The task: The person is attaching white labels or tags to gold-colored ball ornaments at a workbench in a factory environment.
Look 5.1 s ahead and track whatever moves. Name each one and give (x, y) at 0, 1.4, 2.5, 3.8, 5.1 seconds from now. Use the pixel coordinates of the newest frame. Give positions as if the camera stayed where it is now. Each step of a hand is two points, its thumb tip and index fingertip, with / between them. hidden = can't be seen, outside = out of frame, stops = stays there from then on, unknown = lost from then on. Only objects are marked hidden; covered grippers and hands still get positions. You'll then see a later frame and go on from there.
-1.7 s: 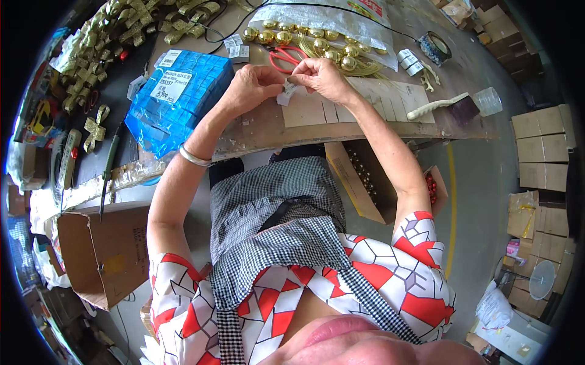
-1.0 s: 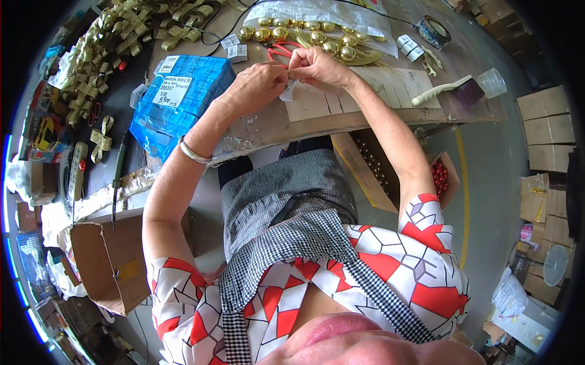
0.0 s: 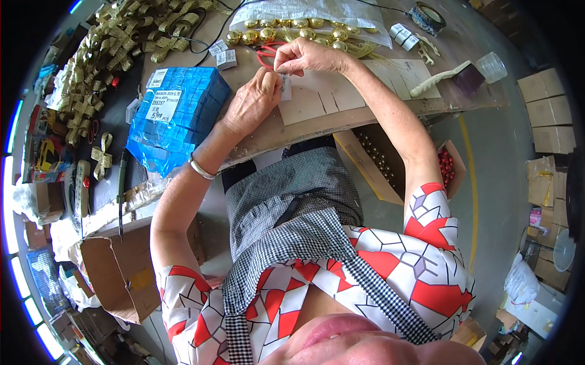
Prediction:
left hand: (276, 88)/(275, 81) (276, 85)/(275, 81) (278, 86)/(275, 80) (297, 98)/(282, 69) (284, 91)/(278, 71)
right hand: (278, 71)/(281, 74) (275, 74)/(295, 75) (280, 71)/(294, 75) (292, 81)/(291, 74) (296, 88)/(282, 70)

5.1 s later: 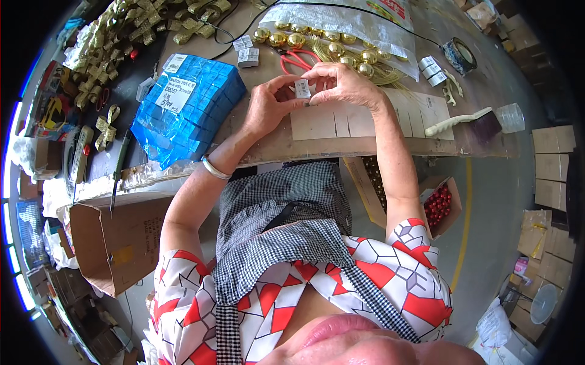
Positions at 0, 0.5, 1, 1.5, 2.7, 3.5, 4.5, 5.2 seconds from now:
bundle of white tags: (303, 89) (304, 90) (305, 91) (305, 94) (320, 70) (313, 70) (446, 59) (460, 69)
left hand: (301, 102)/(299, 80) (306, 106)/(303, 82) (304, 104)/(302, 81) (299, 101)/(299, 81) (321, 91)/(325, 61) (327, 86)/(318, 54) (329, 78)/(312, 42) (329, 77)/(315, 42)
right hand: (313, 102)/(304, 80) (306, 91)/(305, 83) (302, 89)/(308, 84) (301, 84)/(305, 84) (310, 76)/(299, 60) (326, 60)/(304, 62) (434, 58)/(449, 55) (446, 66)/(460, 67)

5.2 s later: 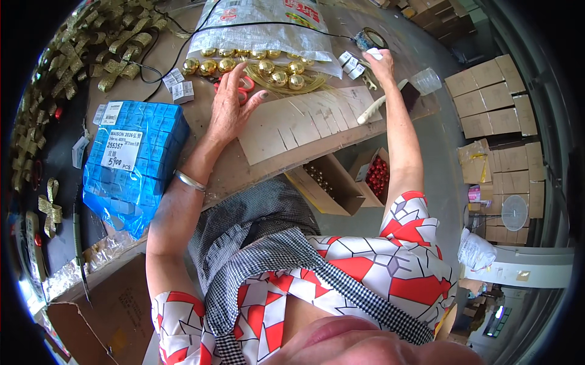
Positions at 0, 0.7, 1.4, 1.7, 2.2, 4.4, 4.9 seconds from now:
bundle of white tags: (374, 55) (369, 73) (367, 75) (363, 72) hidden (359, 75) (359, 75)
left hand: (265, 95)/(245, 64) (265, 94)/(249, 66) (267, 93)/(253, 68) (266, 93)/(252, 68) (232, 72)/(222, 56) unknown
right hand: (360, 55)/(373, 53) (361, 77)/(372, 72) (358, 81)/(368, 71) (358, 80)/(365, 69) (337, 86)/(343, 70) (298, 108)/(298, 103) (296, 106)/(295, 100)

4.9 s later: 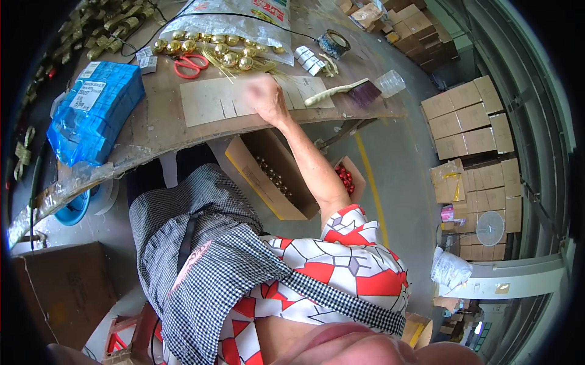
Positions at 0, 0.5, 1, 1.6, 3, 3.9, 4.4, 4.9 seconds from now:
right hand: (248, 91)/(248, 86) (245, 85)/(246, 81) (256, 96)/(257, 94) (257, 104)/(258, 99) (259, 109)/(260, 98) (259, 103)/(260, 102) (257, 104)/(259, 99) (271, 106)/(273, 103)

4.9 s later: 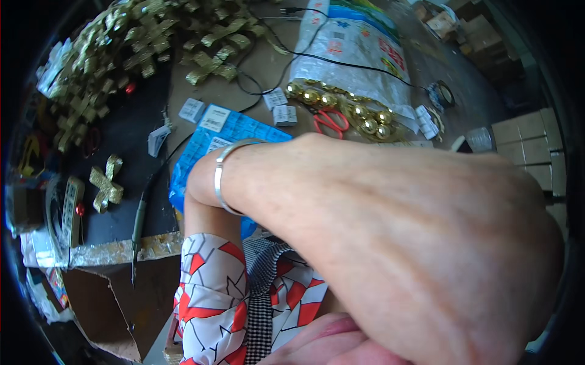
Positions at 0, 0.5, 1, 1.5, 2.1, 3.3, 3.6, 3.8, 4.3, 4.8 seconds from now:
left hand: (449, 249)/(485, 253) (471, 247)/(496, 251) (464, 256)/(487, 263) (431, 230)/(435, 223) (356, 195)/(358, 185) (217, 217)/(205, 200) (220, 209)/(200, 184) (224, 206)/(207, 181) (210, 216)/(208, 199) (314, 194)/(313, 175)

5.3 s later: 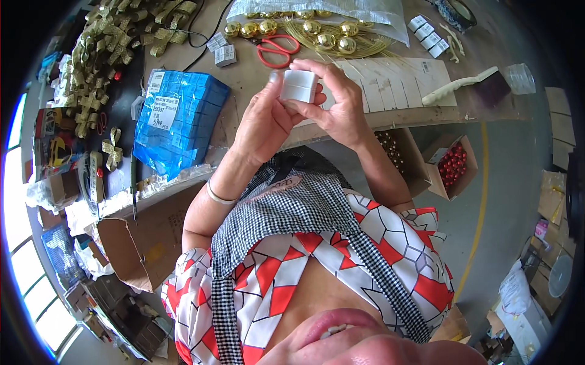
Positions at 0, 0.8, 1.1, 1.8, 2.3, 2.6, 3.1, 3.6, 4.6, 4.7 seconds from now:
bundle of white tags: (299, 87) (309, 86) (308, 95) (289, 105) (268, 104) (271, 102) (266, 103) (273, 108) (268, 113) (270, 116)
left hand: (272, 73)/(305, 77) (290, 83)/(315, 78) (300, 92)/(311, 93) (279, 104)/(293, 102) (255, 104)/(274, 100) (260, 100)/(280, 96) (259, 101)/(275, 95) (268, 105)/(283, 98) (260, 113)/(271, 103) (264, 113)/(275, 104)
right hand: (290, 103)/(298, 62) (306, 106)/(304, 64) (311, 111)/(311, 78) (289, 122)/(287, 88) (269, 121)/(268, 88) (270, 120)/(268, 87) (271, 115)/(265, 89) (286, 107)/(277, 101) (280, 125)/(266, 96) (274, 135)/(264, 97)

